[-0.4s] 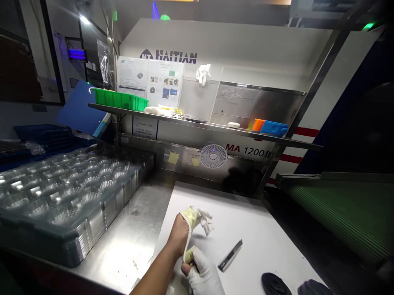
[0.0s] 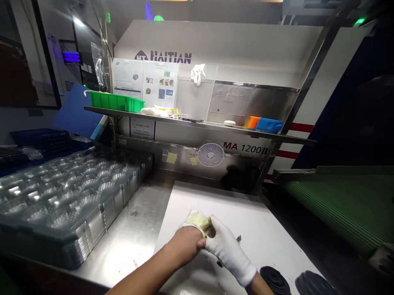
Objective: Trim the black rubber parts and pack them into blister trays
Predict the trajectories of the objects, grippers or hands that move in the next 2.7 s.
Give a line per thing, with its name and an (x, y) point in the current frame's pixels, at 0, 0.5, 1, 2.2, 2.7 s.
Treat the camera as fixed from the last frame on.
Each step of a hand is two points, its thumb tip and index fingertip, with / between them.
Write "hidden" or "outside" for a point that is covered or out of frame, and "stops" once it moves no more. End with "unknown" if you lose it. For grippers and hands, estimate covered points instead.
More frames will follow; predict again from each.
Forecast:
left hand: (206, 244)/(211, 241) (204, 240)/(210, 236) (200, 247)/(209, 240) (199, 199)/(204, 194) (190, 203)/(199, 194)
right hand: (203, 243)/(205, 233) (204, 238)/(202, 235) (202, 245)/(201, 232) (188, 235)/(196, 221) (193, 240)/(188, 240)

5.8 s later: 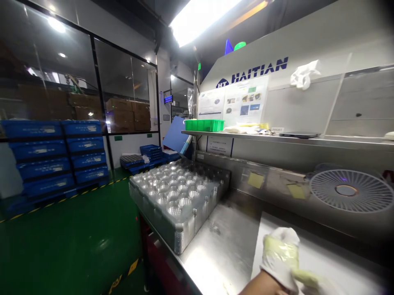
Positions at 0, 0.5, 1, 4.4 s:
left hand: (297, 230)/(295, 219) (288, 240)/(288, 232) (255, 214)/(284, 214) unknown

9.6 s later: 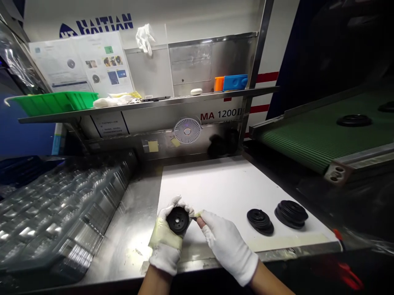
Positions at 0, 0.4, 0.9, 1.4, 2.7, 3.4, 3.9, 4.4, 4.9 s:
metal utility knife: (195, 218) (192, 223) (187, 230) (178, 216) (181, 237) (180, 216) (182, 216) (183, 217) (185, 215)
round black rubber part: (178, 220) (180, 222) (175, 225) (166, 215) (168, 235) (175, 205) (177, 206) stops
left hand: (175, 204)/(178, 197) (177, 202)/(176, 202) (173, 207)/(175, 198) (162, 200)/(163, 197) (163, 212)/(164, 207) (171, 191)/(170, 190) (174, 191)/(173, 190) stops
right hand: (200, 220)/(200, 227) (195, 226)/(196, 234) (190, 229)/(188, 235) (180, 220)/(177, 225) (185, 242)/(183, 247) (185, 217)/(183, 225) (186, 219)/(184, 225) stops

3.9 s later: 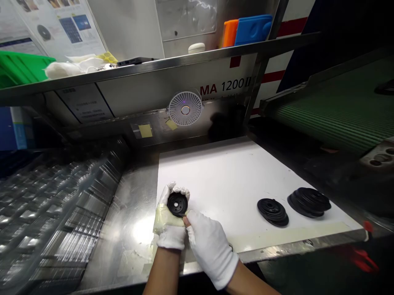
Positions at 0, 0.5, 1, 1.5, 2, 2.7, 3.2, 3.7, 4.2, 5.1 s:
metal utility knife: (184, 216) (186, 217) (188, 215) (188, 216) (185, 220) (192, 217) (190, 220) (200, 237) (202, 226) (220, 208)
round black rubber part: (177, 204) (178, 205) (177, 208) (178, 209) (176, 211) (174, 212) (176, 215) (174, 216) (176, 216) (182, 220)
left hand: (173, 187)/(172, 185) (173, 188)/(172, 187) (172, 189)/(172, 187) (173, 191)/(174, 187) (171, 194)/(170, 191) (172, 194)/(172, 191) (173, 196)/(174, 193) (163, 198)/(170, 190) (164, 200)/(169, 192) (168, 200)/(175, 194)
right hand: (190, 219)/(187, 225) (191, 220)/(188, 226) (192, 220)/(190, 225) (192, 221)/(189, 225) (191, 224)/(188, 230) (195, 221)/(195, 230) (196, 224)/(198, 234) (190, 236)/(202, 246) (196, 224)/(203, 236) (226, 220)/(216, 207)

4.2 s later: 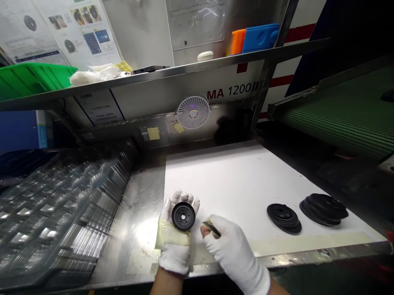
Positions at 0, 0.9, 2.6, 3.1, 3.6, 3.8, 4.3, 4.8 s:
metal utility knife: (211, 227) (228, 211) (364, 178) outside (364, 92) (220, 188) (209, 208) (217, 211)
round black rubber part: (183, 216) (190, 221) hidden hidden (129, 218) stops
round black rubber part: (389, 96) (389, 96) (389, 96) outside (343, 107) (214, 209) (182, 217) (196, 214)
right hand: (204, 225)/(211, 237) (235, 223)/(224, 209) (360, 182)/(347, 171) (393, 87)/outside (344, 106)/(339, 111) (222, 196)/(218, 197) (211, 212)/(211, 221) (220, 214)/(220, 224)

